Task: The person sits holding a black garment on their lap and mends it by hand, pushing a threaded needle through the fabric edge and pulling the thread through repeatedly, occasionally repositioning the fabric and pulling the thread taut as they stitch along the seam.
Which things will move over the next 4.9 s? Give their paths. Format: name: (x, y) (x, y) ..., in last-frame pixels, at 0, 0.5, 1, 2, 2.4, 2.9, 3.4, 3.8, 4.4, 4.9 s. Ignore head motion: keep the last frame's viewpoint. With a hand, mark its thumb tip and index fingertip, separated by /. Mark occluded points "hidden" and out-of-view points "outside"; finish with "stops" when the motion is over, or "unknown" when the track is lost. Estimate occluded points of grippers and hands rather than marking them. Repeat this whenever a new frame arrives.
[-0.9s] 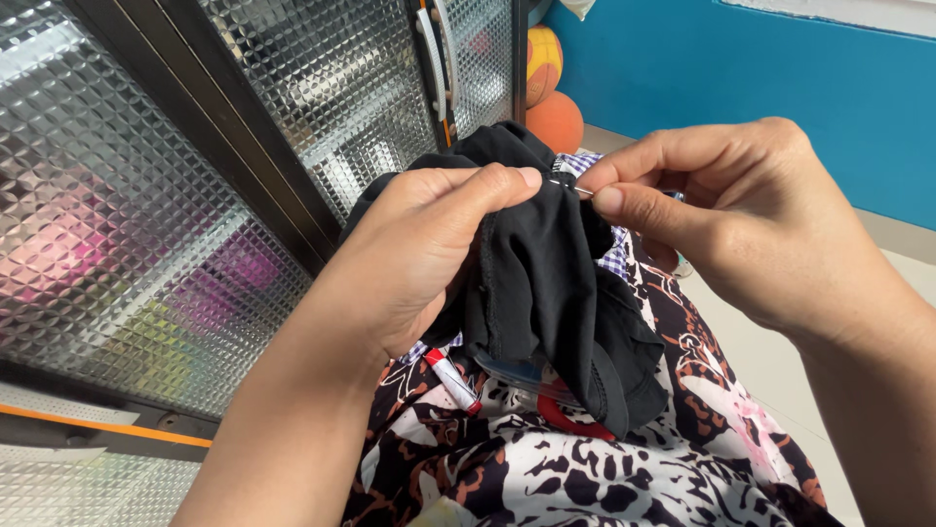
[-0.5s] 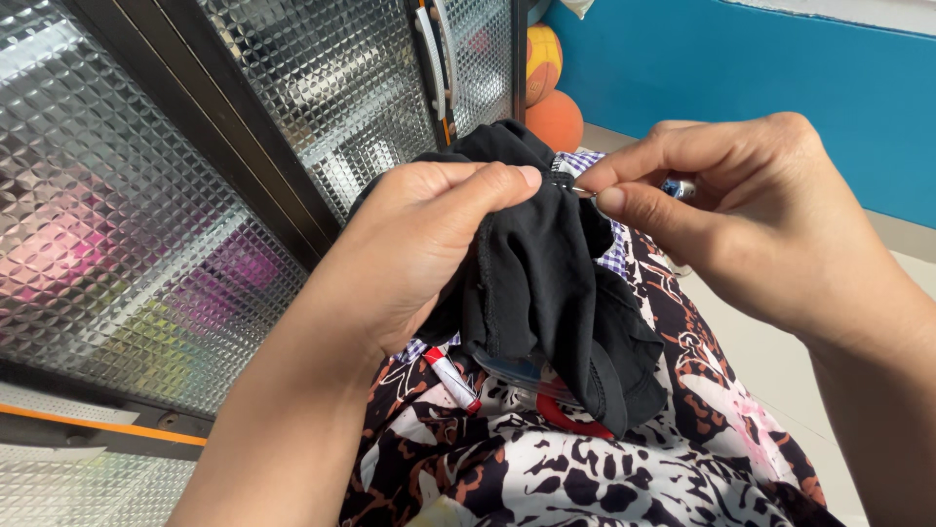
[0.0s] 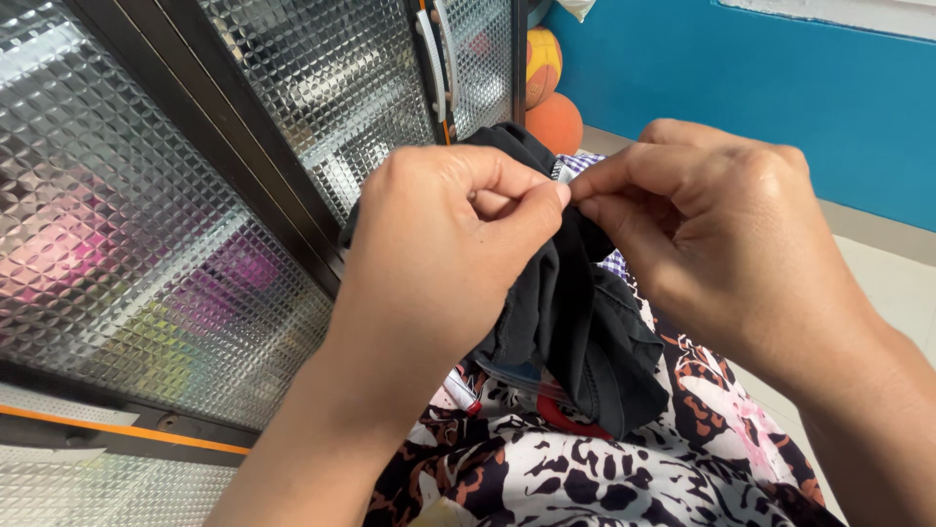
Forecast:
threaded sewing needle: (572, 199) (576, 203) (582, 206) (578, 190) (575, 185) (571, 179) (567, 172) (571, 176) (550, 179) (567, 170)
left hand: (554, 189)/(548, 215) (527, 212)/(534, 218) (528, 198)/(552, 218) (523, 171)/(555, 184) (543, 180)/(568, 193) (554, 191)/(555, 211) (568, 194)/(564, 192) (579, 201)/(558, 208) (556, 202)/(540, 215) (554, 215)/(547, 214)
right hand: (600, 202)/(590, 191) (612, 202)/(594, 205) (621, 200)/(599, 204) (599, 193)/(587, 195) (585, 190)/(578, 181) (576, 187)/(583, 180) (584, 160)/(588, 165) (586, 161)/(591, 164) (566, 173)/(568, 175) (581, 151)/(584, 159)

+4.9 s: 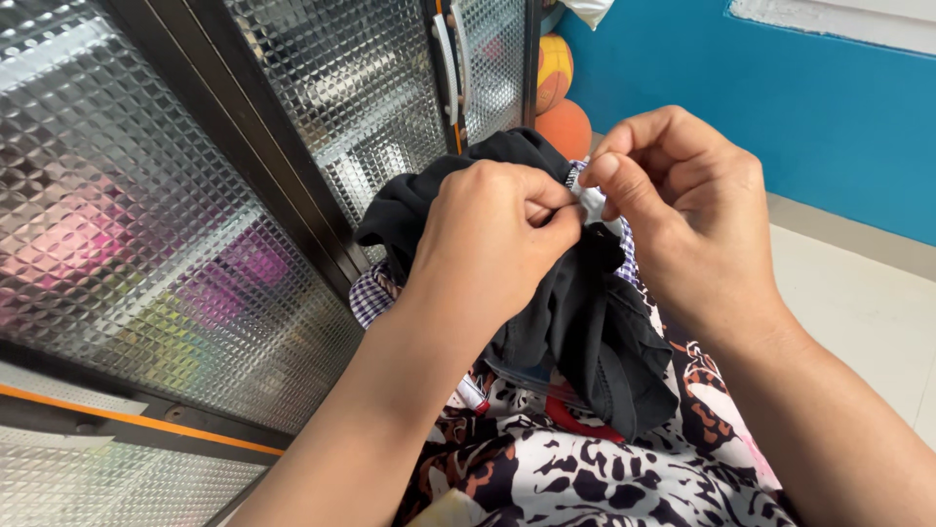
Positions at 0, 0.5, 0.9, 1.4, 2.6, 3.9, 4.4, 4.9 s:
black garment: (565, 287) (545, 289) (540, 285) (542, 283) (532, 287) (533, 285) (532, 285) (538, 290)
threaded sewing needle: (585, 173) (693, 57) (821, 34) (613, 186) (561, 194) (831, 81) (895, 74) (608, 169)
left hand: (569, 217)/(562, 216) (550, 244)/(543, 226) (534, 242)/(541, 229) (519, 191)/(534, 194) (518, 174)/(528, 185) (510, 223)/(509, 175) (507, 226)/(510, 175) (537, 220)/(543, 157)
right hand: (600, 153)/(602, 162) (724, 34)/(707, 46) (882, 19)/(858, 21) (627, 155)/(608, 160) (564, 216)/(565, 188) (846, 77)/(856, 46) (906, 74)/(910, 51) (639, 155)/(612, 152)

